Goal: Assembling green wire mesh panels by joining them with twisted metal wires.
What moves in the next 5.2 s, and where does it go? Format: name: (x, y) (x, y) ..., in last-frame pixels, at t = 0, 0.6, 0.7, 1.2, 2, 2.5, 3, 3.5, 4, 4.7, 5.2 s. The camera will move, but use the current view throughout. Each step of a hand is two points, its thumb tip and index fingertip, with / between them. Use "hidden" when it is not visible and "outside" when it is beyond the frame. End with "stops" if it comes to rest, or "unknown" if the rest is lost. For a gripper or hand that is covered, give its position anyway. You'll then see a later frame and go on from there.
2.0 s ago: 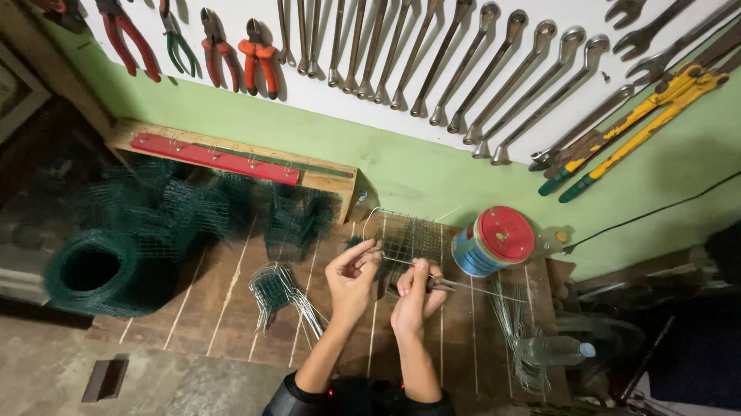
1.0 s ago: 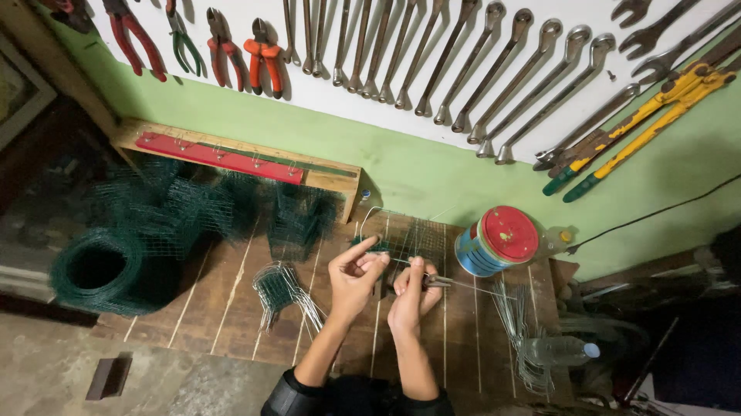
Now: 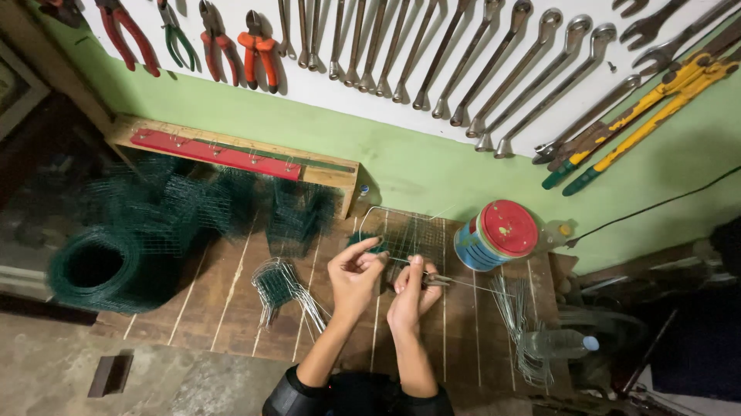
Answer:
bent wire frame with green mesh attached: (388, 235) (387, 235) (386, 235) (382, 235) (382, 233) (383, 234) (382, 232) (380, 234) (380, 233) (382, 237) (358, 228)
left hand: (381, 259)/(377, 240) (390, 266)/(386, 238) (390, 267)/(385, 237) (386, 262)/(378, 241) (383, 261)/(376, 239) (391, 271)/(388, 238) (392, 269)/(383, 235) (389, 261)/(377, 238) (387, 264)/(377, 238) (377, 256)/(362, 228) (343, 235)/(333, 217)
right hand: (418, 259)/(411, 263) (417, 258)/(409, 264) (417, 258)/(409, 263) (408, 260)/(399, 268) (407, 262)/(397, 271) (414, 259)/(406, 263) (413, 258)/(406, 263) (406, 259)/(402, 276) (408, 260)/(400, 270) (412, 257)/(408, 264) (405, 270)/(396, 271)

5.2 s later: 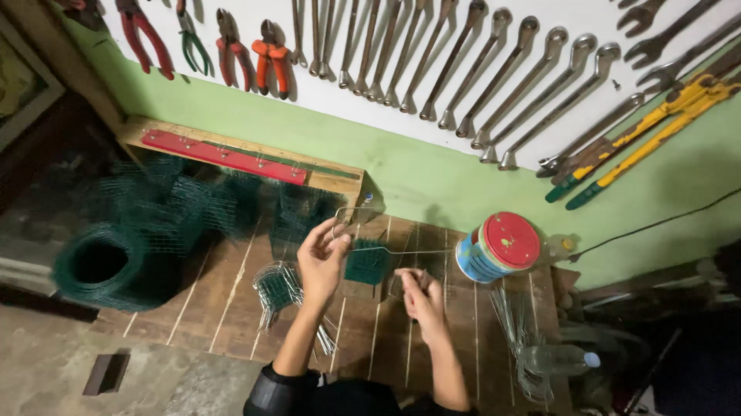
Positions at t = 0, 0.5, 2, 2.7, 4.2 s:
red-handled needle-nose pliers: (421, 281) (406, 259) (335, 296) hidden (451, 337)
bent wire frame with green mesh attached: (361, 232) (340, 255) (280, 285) (284, 282) hidden
left hand: (346, 239)/(336, 220) (319, 248)/(311, 224) (279, 310)/(263, 292) (286, 316)/(263, 292) (447, 345)/(446, 321)
right hand: (406, 276)/(398, 277) (370, 271)/(372, 263) (302, 311)/(304, 292) (307, 304)/(314, 288) (458, 338)/(460, 326)

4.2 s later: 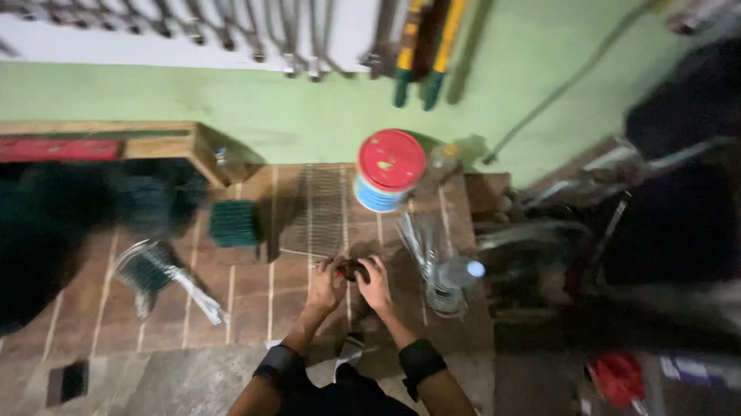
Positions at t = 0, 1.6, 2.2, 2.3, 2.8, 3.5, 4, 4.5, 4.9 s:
red-handled needle-nose pliers: (352, 270) (303, 220) stops
bent silver wire frame: hidden hidden (363, 260) (359, 259) (331, 233) (185, 164) (128, 145) (145, 137) (99, 119)
left hand: (343, 280)/(341, 256) (385, 246)/(379, 240) (360, 247)/(360, 238) (357, 244)/(357, 236) (312, 228)/(314, 214) (153, 177)/(162, 165) (95, 158)/(108, 146) (110, 148)/(118, 137) (76, 138)/(81, 126)
right hand: (357, 271)/(359, 259) (394, 254)/(397, 254) (374, 269)/(366, 267) (368, 267)/(362, 266) (335, 246)/(336, 238) (205, 179)/(206, 168) (151, 158)/(153, 154) (177, 150)/(181, 143) (179, 167)/(192, 118)

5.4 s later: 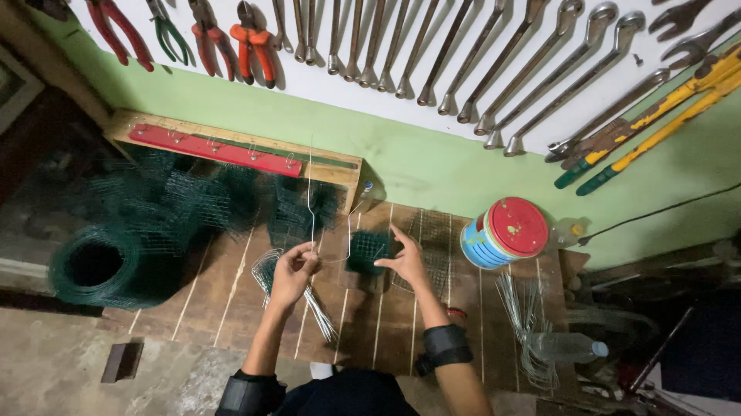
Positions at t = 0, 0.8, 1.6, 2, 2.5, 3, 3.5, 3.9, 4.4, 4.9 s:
bent silver wire frame: (330, 240) (359, 242) (387, 256) (383, 257) (378, 252) (377, 251) (385, 246) (395, 244) (410, 248) (417, 244)
small green mesh square: (372, 246) (406, 246) (392, 259) (383, 258) (377, 254) (375, 254) (382, 248) (392, 247) (408, 250) (414, 245)
left hand: (316, 255)/(316, 244) (335, 250)/(338, 235) (359, 266)/(369, 247) (352, 259)/(365, 242) (382, 270)/(333, 224) (382, 275)/(365, 230) (387, 270)/(368, 224) (398, 269)/(376, 222) (415, 275)/(393, 223) (419, 275)/(400, 219)
right hand: (376, 263)/(392, 222) (419, 243)/(413, 229) (414, 254)/(426, 241) (409, 252)/(419, 236) (397, 254)/(408, 239) (407, 250)/(408, 243) (420, 249)/(415, 241) (431, 246)/(424, 239) (443, 247)/(436, 241) (448, 252)/(443, 241)

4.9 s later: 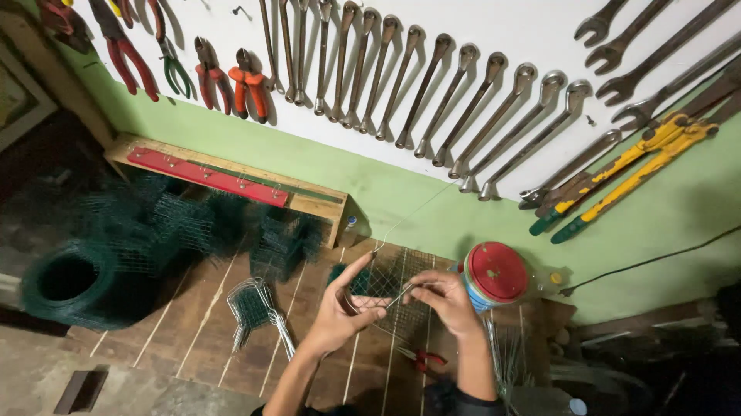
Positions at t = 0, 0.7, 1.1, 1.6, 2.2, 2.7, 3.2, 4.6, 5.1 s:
red-handled needle-nose pliers: (421, 358) (421, 358) (421, 358) (421, 358) (421, 358) (421, 358) (417, 360) (377, 286) (374, 286)
bent silver wire frame: (383, 281) (384, 280) (384, 279) (387, 282) (386, 282) (380, 284) (372, 277) (340, 276) (336, 277)
small green mesh square: (381, 282) (382, 282) (382, 281) (383, 284) (382, 284) (377, 287) (369, 281) (338, 280) (335, 280)
left hand: (381, 311)/(368, 255) (386, 310)/(376, 252) (383, 311)/(372, 252) (386, 311)/(377, 254) (385, 314)/(373, 258) (381, 312)/(366, 258) (371, 310)/(355, 257) (334, 305)/(326, 250) (329, 306)/(321, 250)
right hand: (415, 292)/(411, 280) (422, 290)/(417, 279) (420, 283)/(417, 277) (420, 288)/(437, 278) (418, 289)/(435, 283) (425, 294)/(431, 275) (413, 367)/(421, 337) (373, 288)/(374, 278) (373, 288)/(375, 278)

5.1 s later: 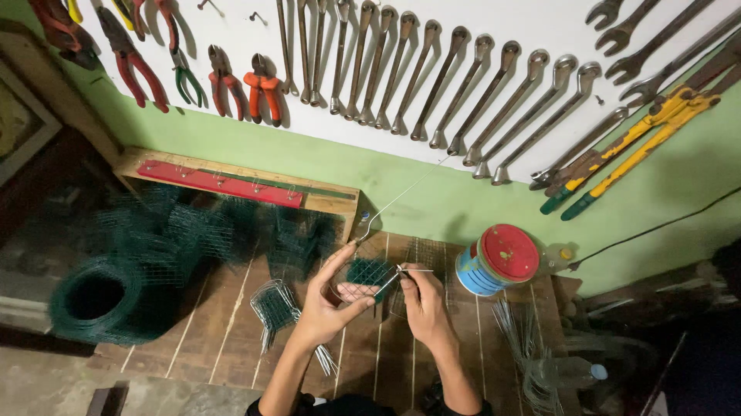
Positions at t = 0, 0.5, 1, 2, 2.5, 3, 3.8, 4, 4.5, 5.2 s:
red-handled needle-nose pliers: (405, 276) (402, 283) (401, 282) (401, 283) (406, 276) (411, 259) (405, 265) (407, 267) (409, 271) (418, 275)
bent silver wire frame: (369, 270) (366, 273) (367, 278) (367, 283) (377, 285) (372, 271) (368, 272) (368, 273) stops
small green mesh square: (368, 274) (366, 275) (367, 279) (367, 284) (377, 286) (369, 272) stops
left hand: (368, 300)/(354, 246) (366, 306)/(356, 247) (364, 312)/(361, 252) (361, 316)/(365, 257) (362, 309)/(378, 263) (368, 299)/(361, 246) (369, 293)/(359, 262) (371, 296)/(362, 266) (373, 297)/(365, 267) (376, 299)/(357, 249)
right hand: (406, 279)/(405, 269) (399, 280)/(401, 274) (398, 288)/(401, 276) (395, 297)/(396, 280) (398, 297)/(400, 276) (401, 276)/(404, 262) (406, 273)/(405, 277) (407, 275)/(408, 281) (409, 278)/(407, 284) (415, 279)/(416, 277)

